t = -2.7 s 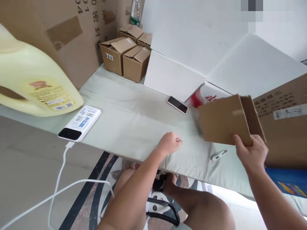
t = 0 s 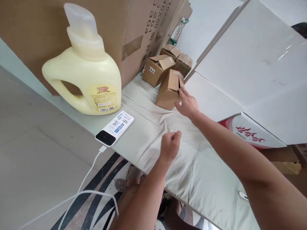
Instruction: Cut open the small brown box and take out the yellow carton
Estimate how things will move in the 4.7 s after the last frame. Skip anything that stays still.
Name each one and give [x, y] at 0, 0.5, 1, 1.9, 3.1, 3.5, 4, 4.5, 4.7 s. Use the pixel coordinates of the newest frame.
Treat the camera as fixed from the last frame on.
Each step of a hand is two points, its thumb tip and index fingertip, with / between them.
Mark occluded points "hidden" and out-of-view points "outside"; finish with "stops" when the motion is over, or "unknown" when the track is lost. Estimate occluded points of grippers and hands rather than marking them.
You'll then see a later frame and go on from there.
small taped brown cardboard box: [170, 90] [219, 171] [231, 179] [227, 176] [230, 176] [230, 177] [235, 181] [237, 182] [237, 183]
white utility knife: [244, 195] [244, 195] [263, 201] [262, 198] [252, 196] [257, 202] [270, 212] [274, 214] [277, 217]
left hand: [179, 131]/[172, 142] [207, 157]/[207, 145] [211, 161]/[216, 148] [211, 157]/[216, 151] [211, 160]/[216, 152] [214, 163]/[218, 154] [215, 164]/[220, 159] [215, 165]/[222, 162] [215, 164]/[222, 162]
right hand: [176, 102]/[178, 89] [242, 196]/[242, 189] [264, 209]/[268, 204] [265, 201]/[253, 193] [249, 194]/[245, 196] [256, 199]/[247, 201] [267, 209]/[255, 207] [252, 200]/[246, 191] [255, 202]/[248, 195]

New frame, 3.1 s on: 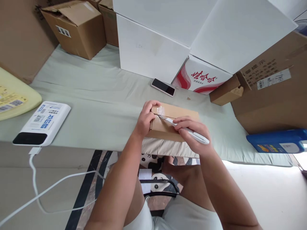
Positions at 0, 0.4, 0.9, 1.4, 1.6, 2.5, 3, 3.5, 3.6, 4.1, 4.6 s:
small taped brown cardboard box: [173, 122] [173, 123] [176, 124] [178, 125] [179, 125] [179, 124] [180, 125] [183, 124] [183, 122] [193, 124] [194, 127]
white utility knife: [186, 130] [189, 132] [197, 134] [198, 135] [200, 136] [201, 133] [207, 134] [215, 139] [210, 136] [217, 121] hidden
left hand: [155, 116]/[159, 107] [158, 118]/[162, 108] [158, 118]/[163, 111] [160, 118]/[165, 113] [160, 118]/[166, 113] [160, 119]/[165, 113] [162, 116]/[165, 113] [169, 105]/[164, 111] [168, 103]/[161, 108] [182, 115]/[179, 121] [181, 124]/[168, 126]
right hand: [179, 129]/[174, 133] [186, 130]/[178, 135] [193, 134]/[187, 136] [183, 133]/[179, 128] [186, 133]/[182, 130] [186, 130]/[181, 128] [193, 131]/[188, 129] [211, 138]/[213, 135] [208, 137]/[209, 131] [224, 138]/[214, 147] [222, 134]/[217, 141]

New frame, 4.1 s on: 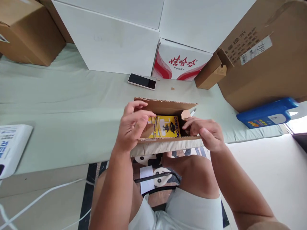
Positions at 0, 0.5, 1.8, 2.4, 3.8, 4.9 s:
small taped brown cardboard box: [166, 121] [169, 123] [166, 126] [171, 130] stops
yellow carton: [166, 127] [166, 127] [161, 131] [166, 126] [158, 126] [153, 128]
left hand: [147, 116]/[152, 121] [147, 126]/[140, 129] [148, 128]/[141, 129] [147, 129]/[141, 127] [154, 142]/[139, 122] [154, 144]/[140, 121]
right hand: [200, 131]/[195, 141] [202, 124]/[201, 131] [192, 138]/[194, 135] [171, 123]/[147, 125] [167, 130]/[152, 124] [159, 123]/[137, 131]

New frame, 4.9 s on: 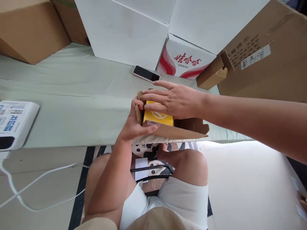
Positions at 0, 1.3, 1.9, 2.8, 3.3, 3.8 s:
small taped brown cardboard box: [170, 121] [118, 83] stops
yellow carton: [158, 113] [180, 106] [176, 114] [186, 90] [219, 104] [213, 97]
left hand: [157, 129]/[145, 108] [128, 99]/[125, 95] [170, 123]/[164, 105] [173, 106]/[172, 91] [164, 110]/[161, 113] [167, 112]/[163, 116]
right hand: [162, 112]/[142, 116] [186, 116]/[195, 92] [190, 109]/[195, 96] [184, 117]/[183, 97] [221, 113]/[218, 111] [220, 99]/[219, 108]

